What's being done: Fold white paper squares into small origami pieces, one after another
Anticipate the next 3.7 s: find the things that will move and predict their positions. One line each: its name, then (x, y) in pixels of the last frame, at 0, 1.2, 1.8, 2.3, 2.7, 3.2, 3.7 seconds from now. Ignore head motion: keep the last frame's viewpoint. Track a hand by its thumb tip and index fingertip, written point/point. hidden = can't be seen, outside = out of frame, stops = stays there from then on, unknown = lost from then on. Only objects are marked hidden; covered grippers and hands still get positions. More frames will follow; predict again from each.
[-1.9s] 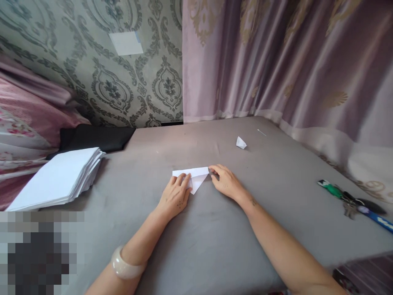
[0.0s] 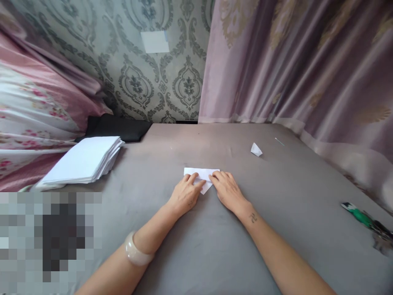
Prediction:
left hand: (198, 188)/(206, 181) (186, 178)/(188, 181) (195, 177)/(195, 178) (195, 179)/(197, 182) (199, 186)/(197, 179) (196, 194)/(199, 179) (200, 188)/(197, 179)
right hand: (218, 183)/(208, 179) (205, 185)/(203, 176) (201, 186)/(200, 176) (206, 186)/(208, 176) (210, 183)/(207, 177) (200, 191)/(207, 179) (210, 185)/(206, 175)

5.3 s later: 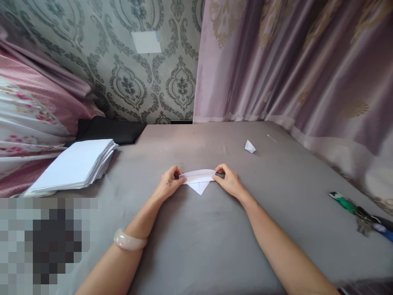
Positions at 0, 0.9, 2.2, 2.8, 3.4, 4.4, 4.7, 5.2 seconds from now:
left hand: (185, 178)/(182, 176) (187, 175)/(188, 175) (185, 177)/(182, 181) (183, 177)/(181, 181) (184, 177)/(180, 182) (190, 183)/(204, 178) stops
right hand: (214, 176)/(216, 172) (216, 176)/(215, 177) (216, 174)/(217, 180) (215, 172)/(217, 178) (215, 172)/(217, 178) (214, 172)/(217, 177) (214, 172)/(217, 176) (225, 169)/(222, 170)

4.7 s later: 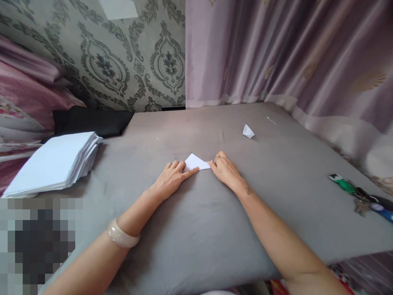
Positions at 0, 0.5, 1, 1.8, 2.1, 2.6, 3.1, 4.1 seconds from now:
left hand: (184, 174)/(199, 168) (183, 174)/(200, 168) (185, 174)/(200, 167) (183, 174)/(199, 168) (177, 168)/(185, 162) (172, 169)/(181, 164) (166, 169)/(179, 161) (186, 169)/(188, 167)
right hand: (210, 161)/(214, 165) (222, 158)/(219, 158) (199, 181)/(199, 167) (205, 172)/(203, 166) (197, 179)/(192, 169) (191, 183)/(188, 170) (178, 185)/(176, 170) (216, 155)/(210, 153)

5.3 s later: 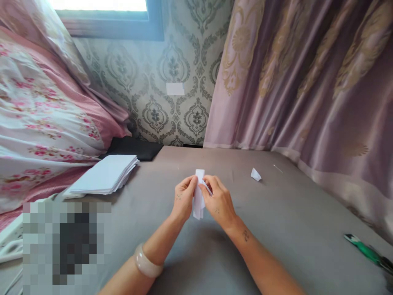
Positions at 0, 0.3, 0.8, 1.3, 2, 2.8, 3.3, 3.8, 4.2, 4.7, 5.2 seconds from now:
white folded paper sheet: (199, 195) (195, 193) (192, 195) (191, 197) (198, 198) (197, 198) (191, 198) (192, 199) (192, 198) (189, 200) (190, 204)
left hand: (198, 178)/(202, 178) (194, 177)/(195, 173) (194, 182)/(191, 174) (192, 182)/(191, 174) (199, 185)/(199, 175) (197, 183)/(199, 177) (189, 180)/(191, 179) stops
right hand: (203, 186)/(201, 180) (196, 183)/(194, 173) (193, 186)/(190, 175) (195, 183)/(191, 175) (201, 178)/(198, 179) (200, 180)/(195, 182) (193, 183)/(196, 184) (190, 184)/(189, 180) (191, 183)/(190, 178) (190, 184)/(187, 176) (193, 187)/(187, 175)

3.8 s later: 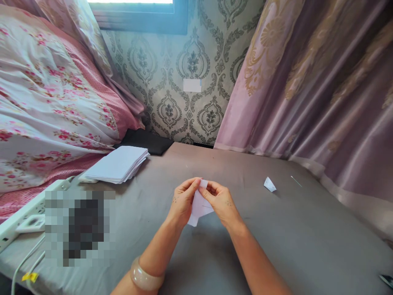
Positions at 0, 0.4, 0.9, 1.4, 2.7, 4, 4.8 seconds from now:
white folded paper sheet: (200, 203) (201, 202) (197, 204) (198, 208) (207, 213) (222, 204) (204, 201)
left hand: (199, 181)/(201, 180) (200, 182)/(200, 182) (199, 182)/(198, 183) (198, 182)/(199, 182) (205, 187)/(202, 190) (215, 203)/(222, 201) (203, 186)/(206, 191)
right hand: (200, 187)/(198, 182) (201, 186)/(200, 180) (200, 187)/(197, 178) (202, 190)/(196, 177) (204, 190)/(203, 194) unknown

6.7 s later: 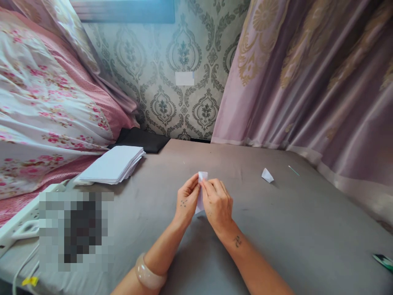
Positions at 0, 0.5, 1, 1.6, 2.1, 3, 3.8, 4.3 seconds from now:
white folded paper sheet: (201, 194) (202, 195) (203, 193) (205, 197) (209, 199) (201, 200) stops
left hand: (203, 184)/(201, 174) (204, 185)/(202, 175) (204, 185)/(203, 175) (206, 187)/(206, 176) (208, 188)/(208, 177) (201, 182)/(201, 181) (197, 179)/(198, 179) (198, 180)/(199, 180)
right hand: (205, 184)/(201, 181) (207, 182)/(204, 181) (206, 183)/(203, 177) (209, 180)/(206, 180) (210, 178)/(206, 180) (204, 186)/(198, 185) (198, 186)/(198, 183) (198, 185)/(196, 178)

